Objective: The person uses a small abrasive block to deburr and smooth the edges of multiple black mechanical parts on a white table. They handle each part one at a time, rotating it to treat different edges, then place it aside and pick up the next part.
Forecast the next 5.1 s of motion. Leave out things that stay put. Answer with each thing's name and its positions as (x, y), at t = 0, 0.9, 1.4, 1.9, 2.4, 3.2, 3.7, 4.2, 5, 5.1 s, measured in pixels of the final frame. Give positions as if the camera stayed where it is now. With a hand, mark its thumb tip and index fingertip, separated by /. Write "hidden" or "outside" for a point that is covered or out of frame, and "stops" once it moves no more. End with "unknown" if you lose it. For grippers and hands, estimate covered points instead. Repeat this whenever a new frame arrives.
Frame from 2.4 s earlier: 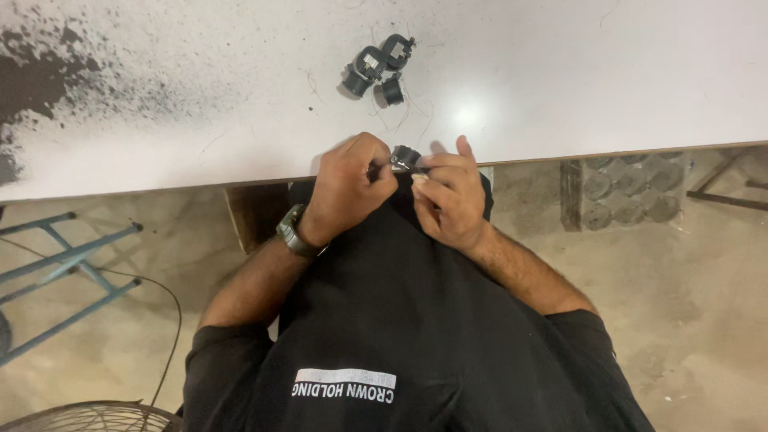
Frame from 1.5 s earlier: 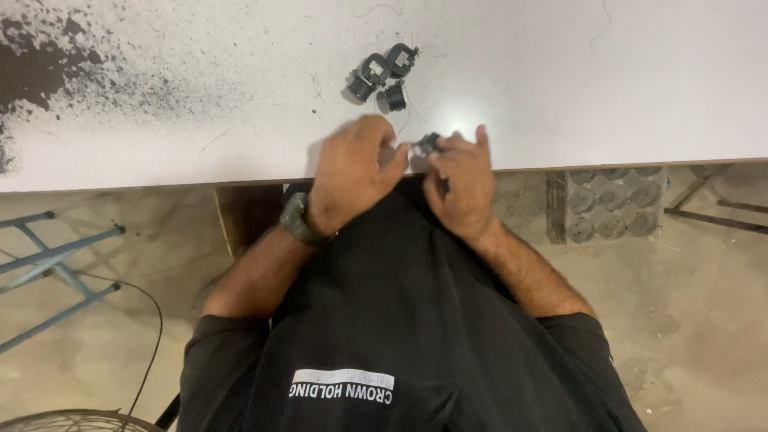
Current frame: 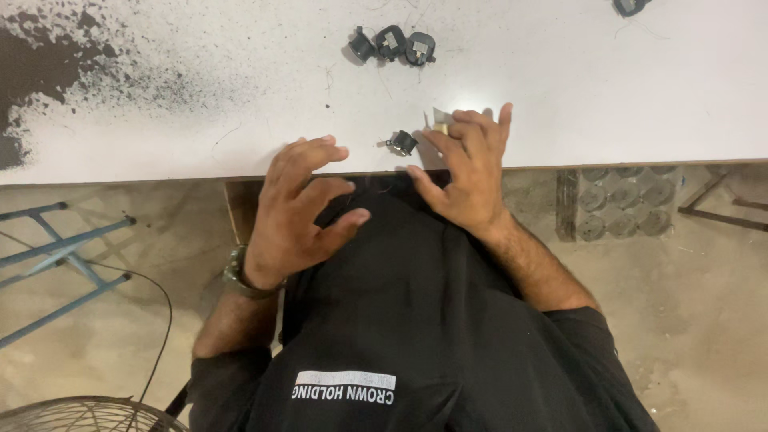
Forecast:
small blade tool with taped grip: (440, 122) (422, 178) (417, 185) (418, 186) (419, 165) (422, 131) (422, 131) (420, 132) (424, 194) (435, 185)
small black coil part: (402, 143) (401, 146) (399, 146) (399, 148) (398, 150) (394, 152) (396, 152) (396, 155) (406, 157) (417, 149)
left hand: (369, 215)/(348, 196) (388, 160)/(387, 156) (382, 159)/(382, 161) (388, 159)/(383, 159) (385, 162)/(384, 162) (376, 160)/(374, 156) (372, 161)/(370, 162) (374, 156)/(373, 151) (392, 165)/(389, 160) (401, 153)/(397, 143)
right hand: (414, 168)/(425, 137) (413, 172)/(417, 166) (408, 174)/(410, 172) (406, 174)/(408, 173) (408, 171)/(407, 175) (396, 167)/(405, 143) (393, 167)/(405, 145) (393, 170)/(403, 148) (410, 180)/(413, 175) (424, 167)/(429, 161)

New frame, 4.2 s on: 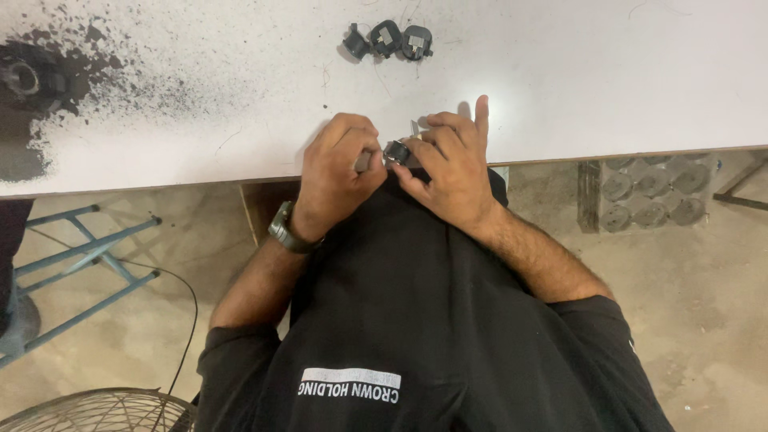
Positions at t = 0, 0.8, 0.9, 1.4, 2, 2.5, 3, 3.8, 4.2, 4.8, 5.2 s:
small blade tool with taped grip: (424, 127) (429, 190) (440, 181) (479, 106) (435, 119) (433, 181) (439, 183) (438, 195) (436, 188) (447, 130) (427, 134)
small black coil part: (397, 152) (406, 154) (416, 146) (579, 2) stops
small black coil part: (415, 43) (415, 43) (415, 43) (435, 93) (421, 152) (421, 149) (423, 149) (420, 151) (420, 149) (415, 147) (411, 153)
left hand: (377, 154)/(374, 149) (395, 162)/(391, 157) (403, 150)/(398, 140) (428, 102)/(439, 71) (397, 171)/(405, 148) (408, 164)/(407, 150) (410, 162)/(406, 163) (407, 160)/(407, 159) (406, 160)/(407, 157) (393, 152)/(393, 151) (395, 159)/(397, 154)
right hand: (397, 167)/(407, 145) (416, 177)/(417, 172) (429, 163)/(432, 157) (462, 142)/(463, 118) (435, 165)/(423, 136) (427, 177)/(434, 169) (430, 174)/(434, 169) (428, 178)/(430, 180) (429, 174)/(427, 173) (419, 163)/(430, 143) (414, 172)/(421, 146)

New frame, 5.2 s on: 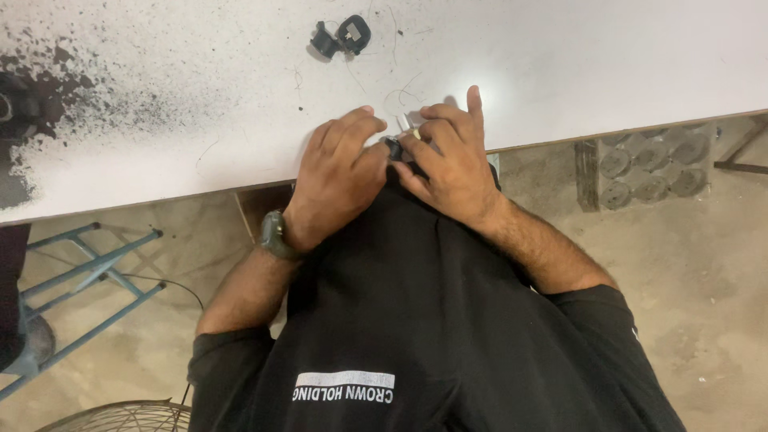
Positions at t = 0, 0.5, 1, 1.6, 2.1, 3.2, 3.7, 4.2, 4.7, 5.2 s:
small blade tool with taped grip: (409, 127) (415, 161) (424, 182) (479, 114) (425, 114) (427, 176) (426, 178) (420, 176) (424, 118) (419, 126)
small black coil part: (394, 149) (396, 148) (396, 150) (466, 81) (489, 63) stops
small black coil part: (353, 34) (353, 34) (353, 34) (353, 34) (401, 147) (400, 139) (399, 141) (398, 140) (402, 140) (398, 151)
left hand: (377, 156)/(379, 150) (381, 155)/(372, 155) (388, 159)/(382, 155) (376, 52)/(344, 24) (396, 164)/(400, 135) (393, 160)/(390, 161) (388, 153)/(386, 152) (387, 153)/(388, 150) (391, 150)/(392, 138) (379, 158)/(376, 157)
right hand: (400, 167)/(404, 140) (411, 170)/(411, 165) (414, 171)/(413, 167) (476, 123)/(482, 112) (414, 160)/(415, 127) (417, 163)/(415, 160) (415, 167)/(414, 164) (413, 159)/(409, 161) (413, 153)/(412, 129) (409, 162)/(409, 139)

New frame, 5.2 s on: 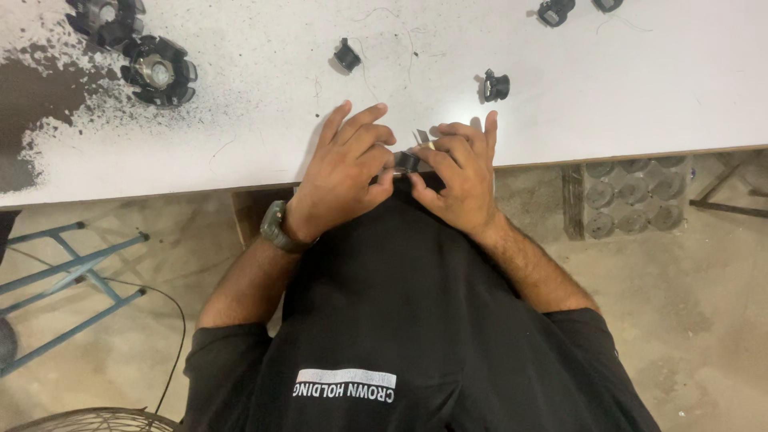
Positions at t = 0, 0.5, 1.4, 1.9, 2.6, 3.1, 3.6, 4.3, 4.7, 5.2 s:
small blade tool with taped grip: (425, 142) (429, 142) (428, 142) (421, 179) (467, 133) (428, 127) (404, 179) (419, 129) (433, 145) (418, 180)
small black coil part: (406, 162) (408, 158) (409, 160) (410, 159) (446, 111) (483, 90) stops
small black coil part: (347, 55) (347, 55) (347, 55) (347, 55) (347, 55) (378, 144) (387, 144) (395, 150) stops
left hand: (386, 168)/(384, 167) (388, 166)/(387, 157) (388, 164)/(390, 159) (389, 167)/(385, 165) (378, 96)/(347, 85) (372, 156)/(372, 141) (382, 156)/(390, 132) (384, 169)/(372, 169) (376, 183)/(367, 168) (384, 159)/(380, 156)
right hand: (413, 175)/(415, 153) (411, 173)/(418, 150) (409, 174)/(419, 153) (422, 186)/(423, 179) (460, 141)/(463, 132) (416, 170)/(416, 142) (399, 198)/(406, 186) (394, 166)/(408, 138) (413, 164)/(416, 149) (407, 175)/(408, 167)

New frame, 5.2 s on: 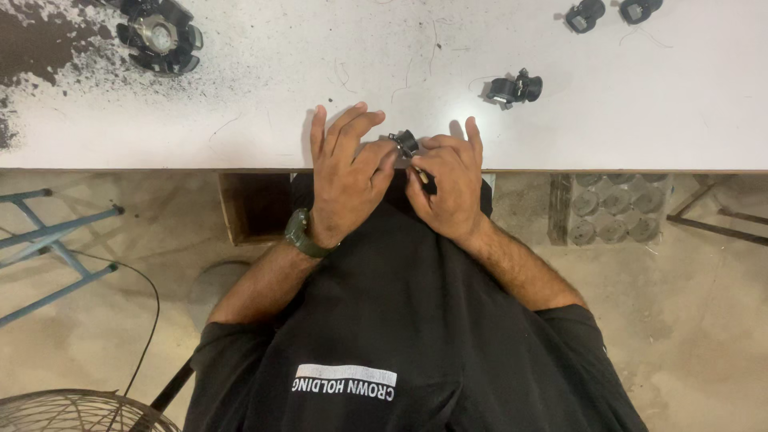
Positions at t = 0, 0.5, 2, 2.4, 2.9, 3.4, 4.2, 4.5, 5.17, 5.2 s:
small blade tool with taped grip: (424, 176) (420, 177) (424, 186) (422, 180) (420, 133) (408, 125) (416, 126) (417, 187) (498, 136) (521, 126)
small black coil part: (404, 143) (401, 140) (403, 144) (402, 143) (385, 136) (391, 150) (393, 151) (403, 155) (480, 106) outside
left hand: (391, 152)/(388, 148) (385, 154)/(385, 151) (391, 155)/(391, 157) (387, 153)/(387, 151) (379, 152)/(375, 139) (371, 158)/(371, 152) (371, 155)/(367, 154) (385, 162)/(381, 157) (433, 167)/(433, 141) (443, 167)/(445, 131)
right hand: (412, 170)/(416, 162) (411, 170)/(412, 163) (412, 166)/(411, 168) (413, 165)/(409, 164) (404, 157)/(411, 144) (389, 166)/(399, 139) (401, 167)/(405, 145) (409, 183)/(414, 174) (492, 143)/(504, 131) (509, 138)/(526, 125)

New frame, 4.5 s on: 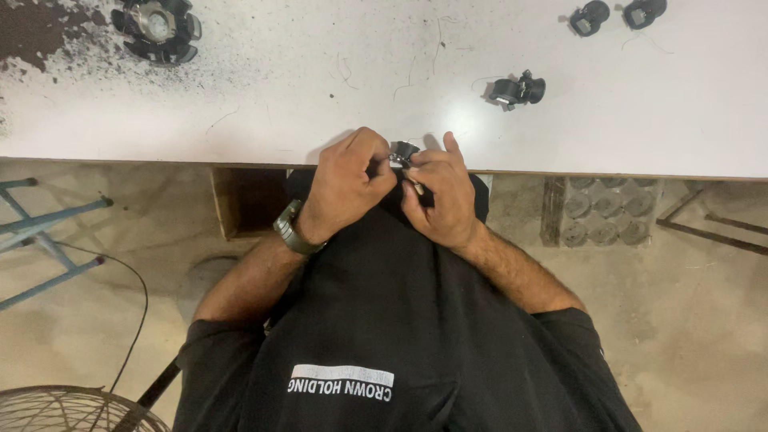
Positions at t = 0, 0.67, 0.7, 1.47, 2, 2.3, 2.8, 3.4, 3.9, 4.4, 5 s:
small blade tool with taped grip: (416, 186) (498, 137) (522, 128) (605, 33) (463, 46) (385, 116) (498, 71) (446, 128) (442, 165) stops
small black coil part: (403, 154) (482, 107) outside outside outside outside outside hidden hidden hidden hidden
round black multi-pole stator: (156, 26) (156, 26) (156, 26) (156, 26) (156, 26) (250, 38) (383, 72) (412, 131) stops
round black multi-pole stator: outside outside outside outside outside outside (238, 6) stops
left hand: (385, 161)/(381, 155) (433, 166)/(434, 140) (443, 167)/(446, 130) outside outside (276, 9)/outside (397, 111)/outside (409, 157)/(425, 118) (409, 141)/(407, 126) (412, 150)/(412, 137) (409, 140)/(405, 134)
right hand: (407, 182)/(413, 173) (492, 144)/(504, 132) (509, 139)/(527, 127) (600, 31)/(597, 17) (450, 64)/(448, 47) (390, 126)/(390, 121) (495, 86)/(496, 81) (446, 138)/(463, 124) (432, 158)/(440, 150) stops

